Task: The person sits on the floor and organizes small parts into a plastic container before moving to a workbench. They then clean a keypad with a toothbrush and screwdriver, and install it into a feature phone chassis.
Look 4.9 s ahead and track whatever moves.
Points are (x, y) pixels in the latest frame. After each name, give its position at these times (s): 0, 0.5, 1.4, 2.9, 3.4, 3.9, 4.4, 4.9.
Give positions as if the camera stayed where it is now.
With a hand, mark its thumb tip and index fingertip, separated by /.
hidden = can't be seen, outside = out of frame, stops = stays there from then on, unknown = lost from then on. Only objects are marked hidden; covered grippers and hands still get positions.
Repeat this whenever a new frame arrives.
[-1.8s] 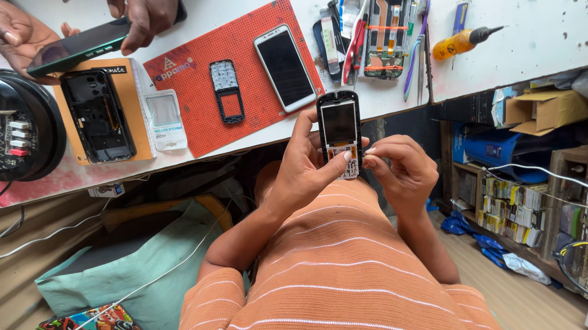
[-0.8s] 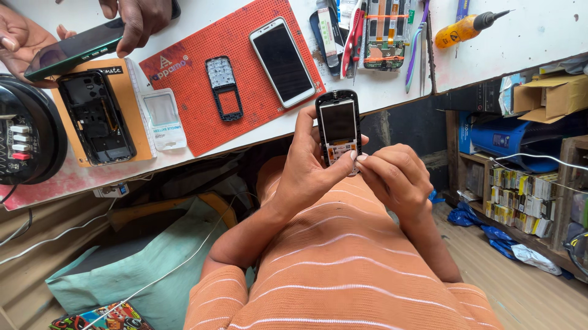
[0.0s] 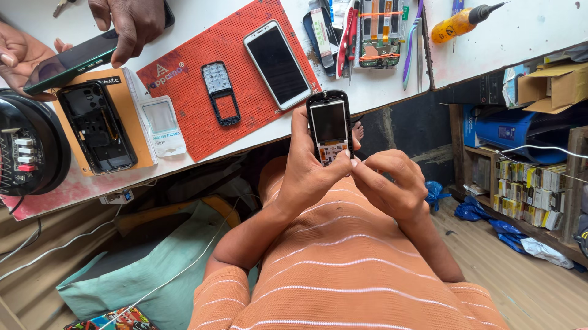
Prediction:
black feature phone chassis: (331, 131) (341, 135) (341, 136) (284, 148) (260, 154) (292, 135) (327, 142) (333, 145)
metal tweezers: (420, 58) (420, 58) (420, 58) (420, 58) (422, 44) (445, 104) (423, 188) (432, 198)
left hand: (349, 152)/(332, 113) (355, 157)/(342, 119) (353, 157)/(340, 116) (302, 159)/(285, 131) (284, 167)/(258, 137) (310, 159)/(287, 118) (341, 173)/(326, 118) (349, 176)/(333, 120)
right hand: (350, 165)/(354, 161) (360, 169)/(363, 169) (362, 162)/(373, 161) (323, 175)/(311, 164) (420, 76)/(428, 57) (426, 110)/(432, 101) (390, 181)/(411, 168) (391, 184)/(412, 174)

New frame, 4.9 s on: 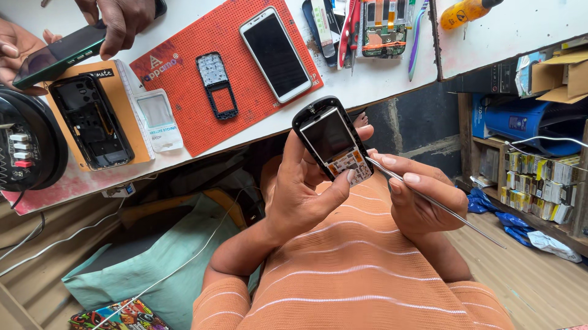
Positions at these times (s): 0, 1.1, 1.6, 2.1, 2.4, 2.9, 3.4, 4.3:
black feature phone chassis: (333, 142) (319, 138) (316, 133) (317, 133) (320, 135) stops
metal tweezers: (435, 203) (412, 200) (412, 205) (414, 205) (412, 214) (411, 219) stops
left hand: (349, 175)/(332, 116) (347, 155)/(325, 118) (346, 153)/(323, 111) (345, 157)/(323, 115) (349, 160)/(327, 116) stops
right hand: (393, 184)/(415, 173) (373, 176)/(392, 171) (376, 184)/(389, 176) (375, 183)/(395, 177) (375, 190)/(396, 185) (371, 188)/(392, 186) stops

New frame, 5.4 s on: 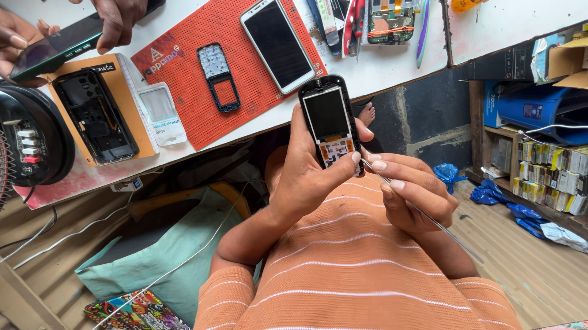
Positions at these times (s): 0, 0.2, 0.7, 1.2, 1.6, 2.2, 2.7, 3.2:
metal tweezers: (423, 213) (422, 212) (424, 208) (422, 208) (426, 207) (431, 199) (430, 194) (431, 185)
left hand: (355, 153)/(335, 103) (356, 154)/(336, 101) (355, 152)/(338, 102) (355, 151)/(345, 103) stops
right hand: (383, 187)/(401, 181) (380, 187)/(400, 182) (383, 180)/(398, 177) (381, 180)/(400, 181) (383, 182)/(404, 180) (390, 179)/(410, 175) (393, 179)/(411, 170) (394, 170)/(409, 160)

